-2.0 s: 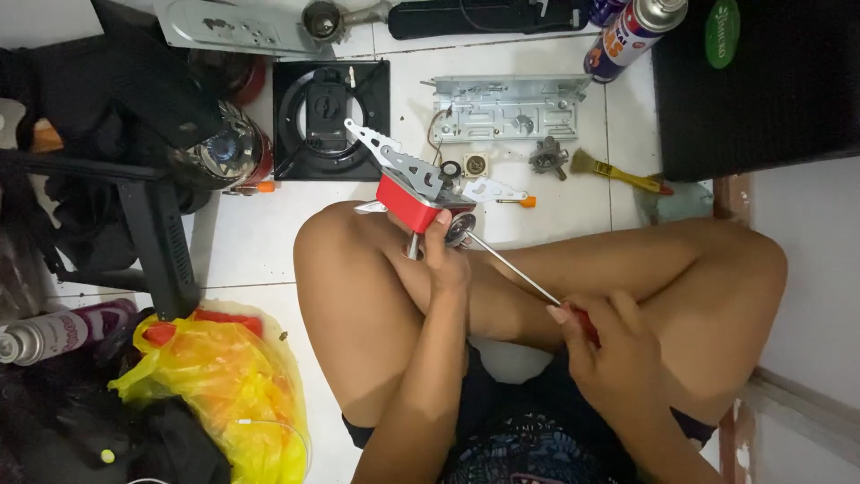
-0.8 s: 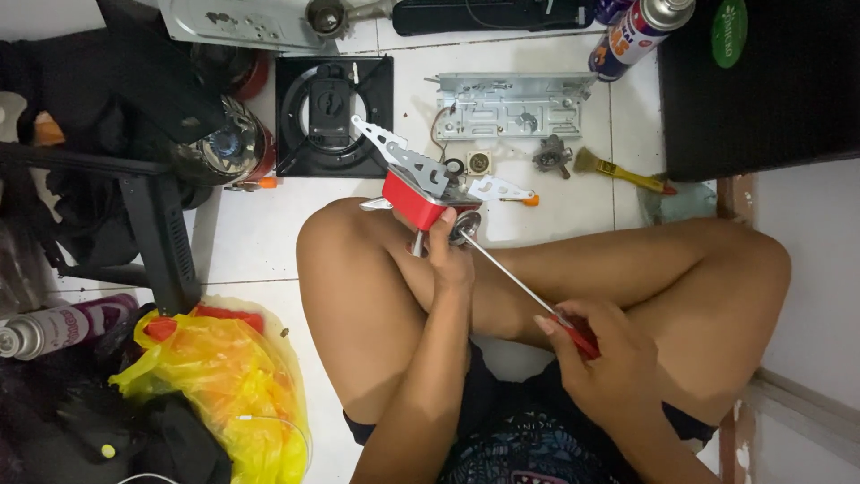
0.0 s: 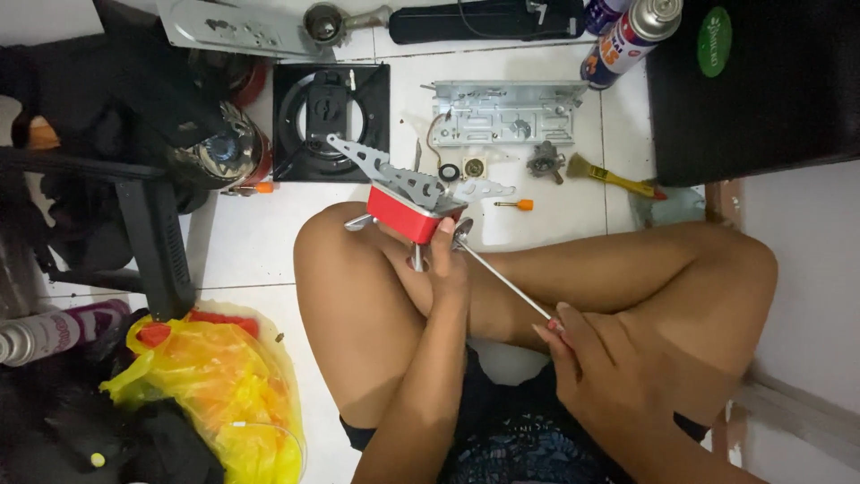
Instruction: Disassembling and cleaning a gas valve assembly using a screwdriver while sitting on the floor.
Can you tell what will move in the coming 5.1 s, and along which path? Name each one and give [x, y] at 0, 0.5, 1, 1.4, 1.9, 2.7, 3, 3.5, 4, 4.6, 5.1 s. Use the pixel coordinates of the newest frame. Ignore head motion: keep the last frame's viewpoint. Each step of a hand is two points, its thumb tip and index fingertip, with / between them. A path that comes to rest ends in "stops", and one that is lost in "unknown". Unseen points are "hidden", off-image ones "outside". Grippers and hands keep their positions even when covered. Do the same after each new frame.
red and silver folding camping stove: [414, 204] [413, 205] [415, 204] [417, 204] [418, 204] [425, 205] [453, 208] [465, 214] [437, 212] stops
long red-handled screwdriver: [540, 311] [542, 301] [540, 297] [542, 294] [541, 299] [573, 217] [573, 204] stops
round metal canister connector disc: [462, 234] [459, 232] [458, 231] [460, 231] [459, 232] [438, 236] [432, 253] [436, 258] [457, 245] [478, 244] [474, 242]
left hand: [444, 229]/[442, 205] [439, 227]/[406, 208] [438, 227]/[405, 206] [440, 225]/[446, 205] [438, 227]/[426, 204] [413, 218]/[427, 201] [398, 215]/[448, 205] [402, 223]/[453, 197] [427, 233]/[440, 207] [456, 228]/[456, 226] [447, 223]/[458, 222]
right hand: [550, 327]/[563, 304] [551, 319]/[566, 308] [554, 318]/[568, 296] [554, 316]/[566, 305] [542, 318]/[559, 298] [590, 228]/[588, 219] [586, 211]/[586, 205] [543, 210]/[543, 208] [485, 258]/[487, 250] [490, 244]/[486, 241] [492, 247]/[489, 235]

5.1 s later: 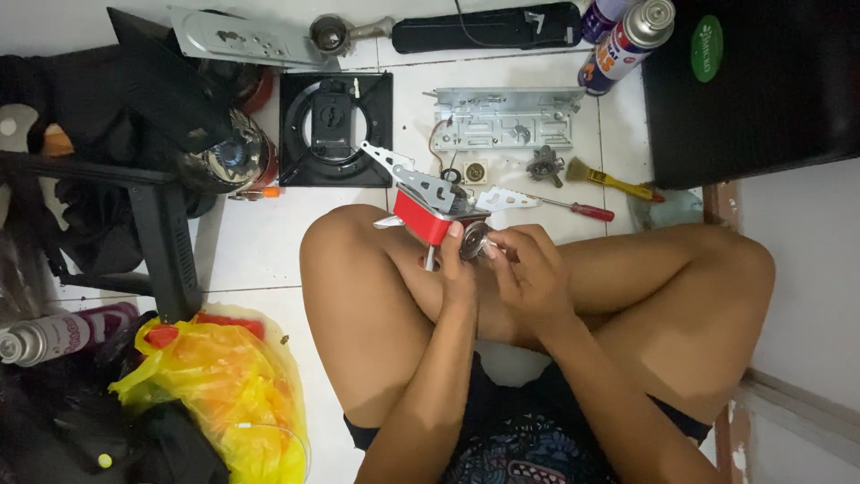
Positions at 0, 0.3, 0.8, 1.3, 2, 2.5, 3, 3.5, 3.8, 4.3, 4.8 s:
red and silver folding camping stove: [437, 210] [438, 209] [441, 208] [459, 191] [448, 197] [445, 197] [446, 199] [464, 193] [457, 193] [448, 195] [444, 198]
left hand: [448, 224]/[459, 223] [461, 222]/[448, 213] [462, 215]/[447, 214] [485, 199]/[438, 199] [468, 202]/[435, 201] [474, 203]/[439, 200] [461, 201]/[449, 200] [479, 198]/[455, 201] [477, 192]/[450, 199] [472, 196]/[430, 206] [471, 201]/[443, 204]
right hand: [491, 245]/[489, 234] [490, 241]/[487, 236] [488, 245]/[484, 237] [510, 242]/[505, 236] [492, 226]/[494, 222] [488, 222]/[490, 227] [482, 235]/[486, 228] [497, 247]/[494, 235] [495, 233]/[503, 232] [483, 229]/[489, 232] [484, 223]/[487, 229]

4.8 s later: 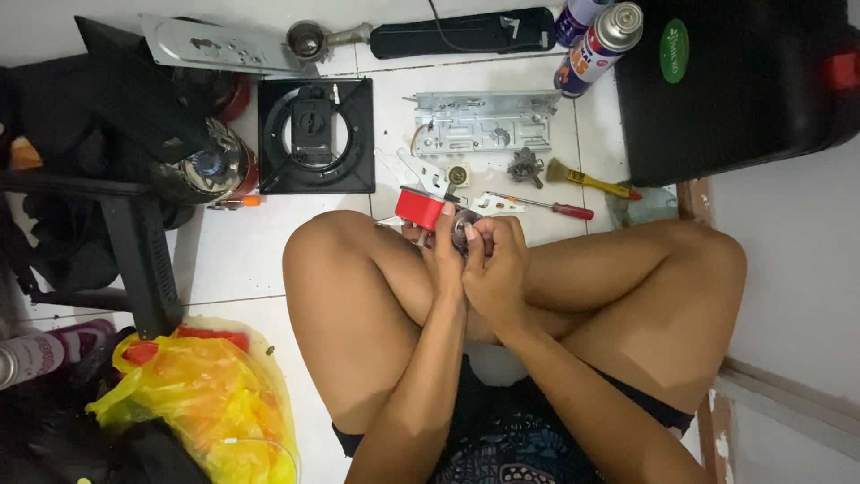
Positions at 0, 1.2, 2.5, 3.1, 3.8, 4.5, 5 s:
left hand: [457, 205]/[429, 209] [457, 205]/[431, 208] [460, 204]/[445, 207] [456, 206]/[438, 210] [457, 206]/[455, 209] [463, 206]/[443, 206] [459, 205]/[442, 206]

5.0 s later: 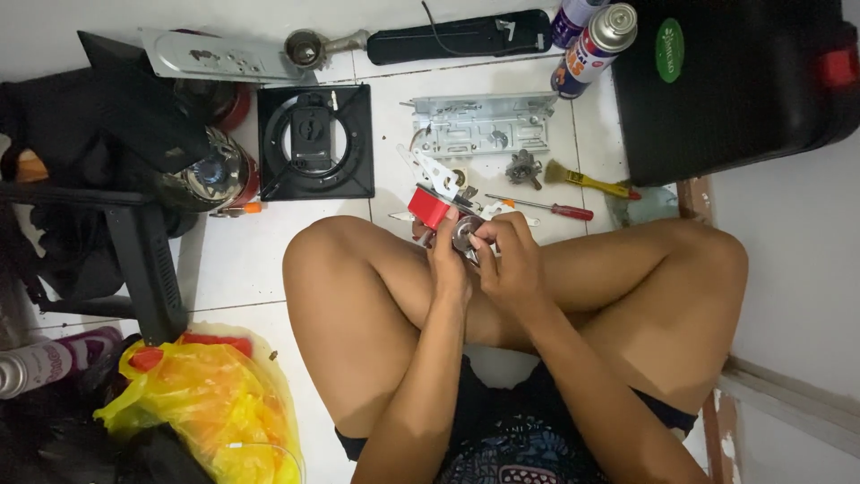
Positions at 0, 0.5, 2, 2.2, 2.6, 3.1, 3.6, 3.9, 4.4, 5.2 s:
right hand: [474, 235]/[478, 236] [467, 233]/[475, 237] [483, 234]/[479, 231] [505, 228]/[503, 227] [488, 226]/[488, 228] [459, 232]/[461, 223] [467, 227]/[466, 221] [468, 227]/[466, 222] [463, 231]/[464, 219] [459, 234]/[466, 217]

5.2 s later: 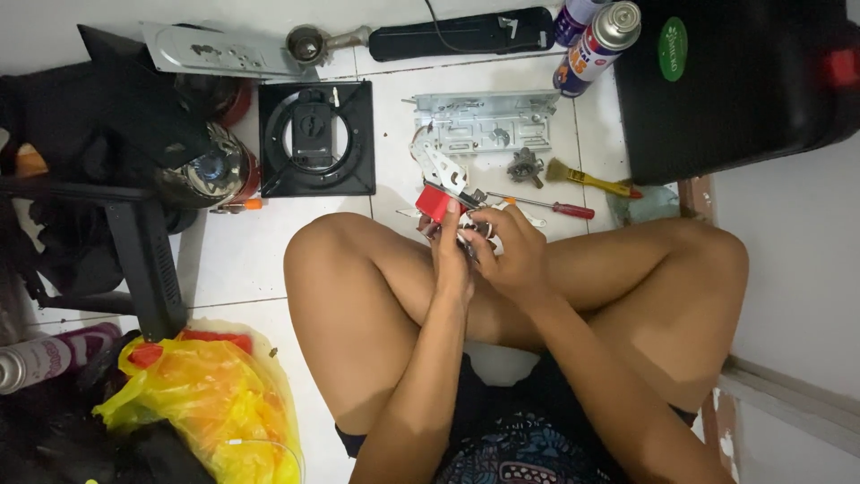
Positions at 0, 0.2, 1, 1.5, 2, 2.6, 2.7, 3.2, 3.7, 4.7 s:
red and silver folding camping stove: [445, 199] [445, 200] [445, 203] [449, 210] [447, 207] [445, 213] [445, 211] [401, 204] [402, 188] [407, 191]
left hand: [450, 201]/[438, 204] [452, 205]/[437, 208] [452, 206]/[458, 209] [447, 196]/[453, 205] [440, 197]/[451, 208] [428, 208]/[451, 212] [437, 208]/[449, 208] [374, 200]/[400, 203] [359, 191]/[409, 187] [365, 197]/[413, 188]
right hand: [463, 230]/[471, 214] [462, 229]/[471, 219] [476, 229]/[469, 226] [510, 229]/[508, 234] [534, 226]/[538, 254] [476, 248]/[489, 226] [471, 244]/[489, 222] [495, 235]/[503, 234] [480, 245]/[486, 243] [496, 235]/[491, 230]

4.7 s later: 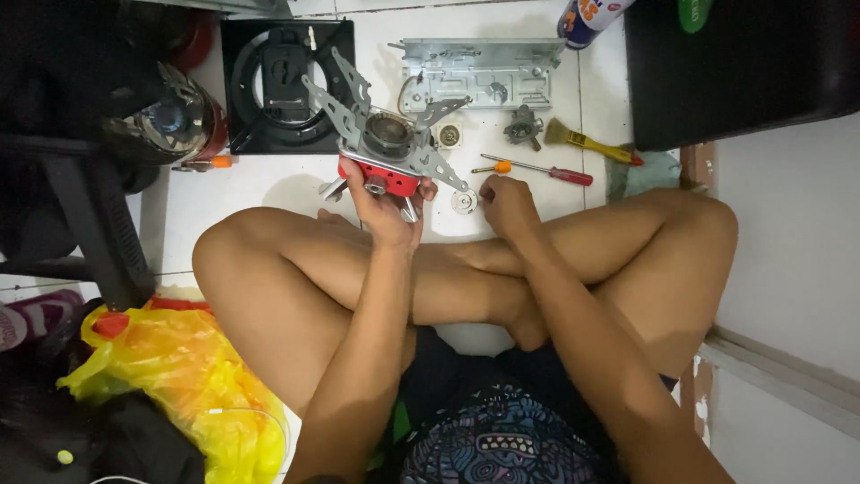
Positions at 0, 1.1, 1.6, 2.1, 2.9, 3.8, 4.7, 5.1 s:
red and silver folding camping stove: [384, 153] [401, 153] [409, 155] [420, 156] stops
stubby orange-handled screwdriver: [499, 167] [501, 190] [426, 234] [400, 219] [398, 213] [410, 210] [417, 213] [419, 210]
left hand: [334, 161]/[391, 150] [333, 147]/[407, 151] [341, 154]/[420, 158] [358, 163]/[408, 137] [366, 166]/[408, 137] [365, 176]/[401, 151] [377, 184]/[404, 155] [371, 183]/[396, 152]
right hand: [488, 202]/[482, 196] [498, 198]/[513, 179] [446, 247]/[457, 224] [433, 235]/[441, 214] [430, 231]/[442, 211] [432, 230]/[448, 218] [455, 215]/[464, 214] [445, 231]/[463, 212]

